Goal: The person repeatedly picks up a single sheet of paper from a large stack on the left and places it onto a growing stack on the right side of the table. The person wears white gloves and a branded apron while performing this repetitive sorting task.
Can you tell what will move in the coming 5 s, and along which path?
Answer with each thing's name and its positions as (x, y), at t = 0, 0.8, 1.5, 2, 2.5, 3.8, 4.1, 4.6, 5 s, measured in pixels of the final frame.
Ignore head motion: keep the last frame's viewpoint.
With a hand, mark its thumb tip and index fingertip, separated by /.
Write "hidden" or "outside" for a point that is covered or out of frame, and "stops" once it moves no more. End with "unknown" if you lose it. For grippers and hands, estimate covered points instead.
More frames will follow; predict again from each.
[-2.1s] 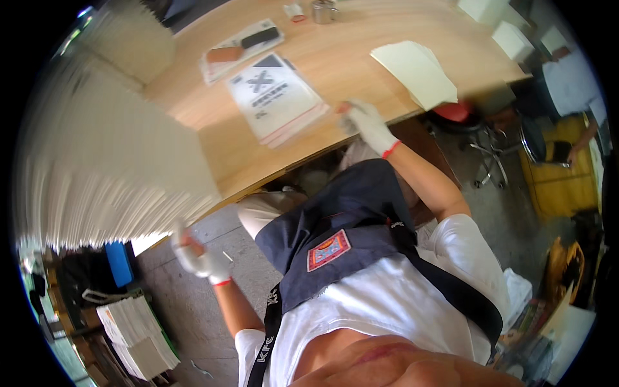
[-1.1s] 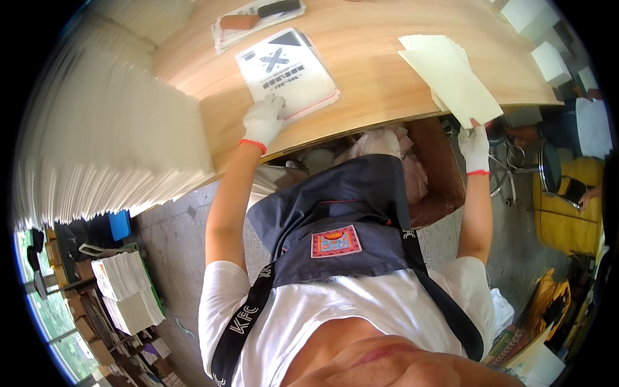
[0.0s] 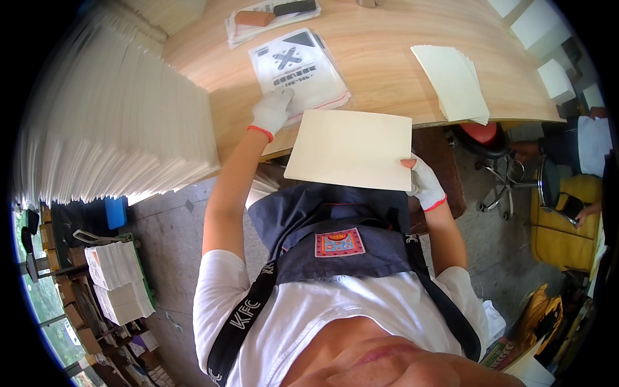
cream paper sheet: (350, 149) (344, 125) (314, 111) (300, 106) (300, 113) (118, 50) hidden hidden hidden
printed clear plastic sleeve: (298, 74) (293, 78) (315, 113) (305, 110) (306, 120) (137, 34) hidden hidden hidden
left hand: (284, 108)/(289, 98) (288, 121)/(278, 104) (332, 162)/(334, 155) (297, 166)/(301, 167) (286, 178)/(284, 175) (60, 159)/(40, 137) unknown
right hand: (402, 160)/(388, 149) (376, 160)/(370, 155) (345, 149)/(335, 147) (309, 169)/(310, 162) (428, 171)/(432, 169) outside unknown

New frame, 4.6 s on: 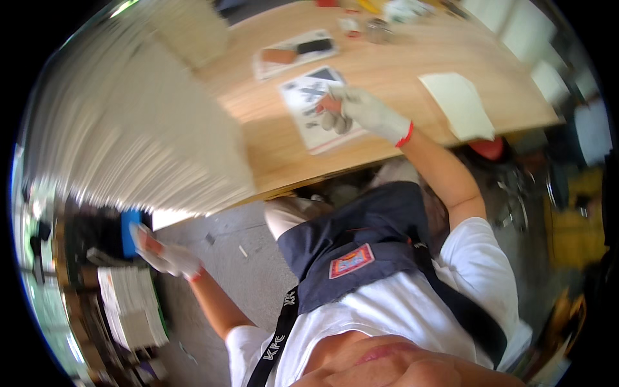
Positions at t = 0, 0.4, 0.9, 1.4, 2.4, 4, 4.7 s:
cream paper sheet: (458, 104) (456, 107) (451, 124) (429, 126) (366, 155) (335, 140) (329, 144)
printed clear plastic sleeve: (319, 111) (319, 111) (319, 111) (324, 110) (319, 117) (339, 147) (328, 146)
left hand: (147, 247)/(133, 236) (318, 213)/(320, 208) (324, 182)/(327, 176) (311, 146)/(311, 136) (320, 154)/(309, 142) (319, 204)/(316, 203) (309, 188)/(309, 196)
right hand: (331, 99)/(324, 111) (463, 137)/(458, 140) (470, 151)/(462, 155) (464, 154)/(459, 144) (399, 181)/(395, 177) (452, 202)/(452, 198) (370, 158)/(375, 155)

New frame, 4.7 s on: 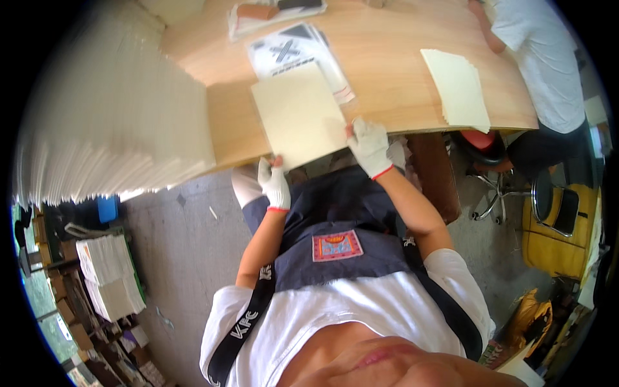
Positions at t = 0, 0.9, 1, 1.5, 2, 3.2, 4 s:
cream paper sheet: (300, 114) (309, 120) (309, 118) (328, 79) (220, 236) (106, 182) (113, 136)
printed clear plastic sleeve: (300, 114) (308, 121) (308, 119) (328, 79) (216, 242) (100, 184) (107, 138)
left hand: (277, 157)/(277, 166) (295, 161)/(298, 152) (312, 178)/(312, 169) (299, 199)/(302, 186) (237, 241)/(234, 234) (52, 178)/(46, 172) unknown
right hand: (349, 130)/(354, 128) (359, 147)/(339, 154) (358, 145)/(345, 139) (373, 143)/(351, 154) (243, 207)/(238, 216) (121, 183)/(120, 191) (119, 159)/(121, 153)

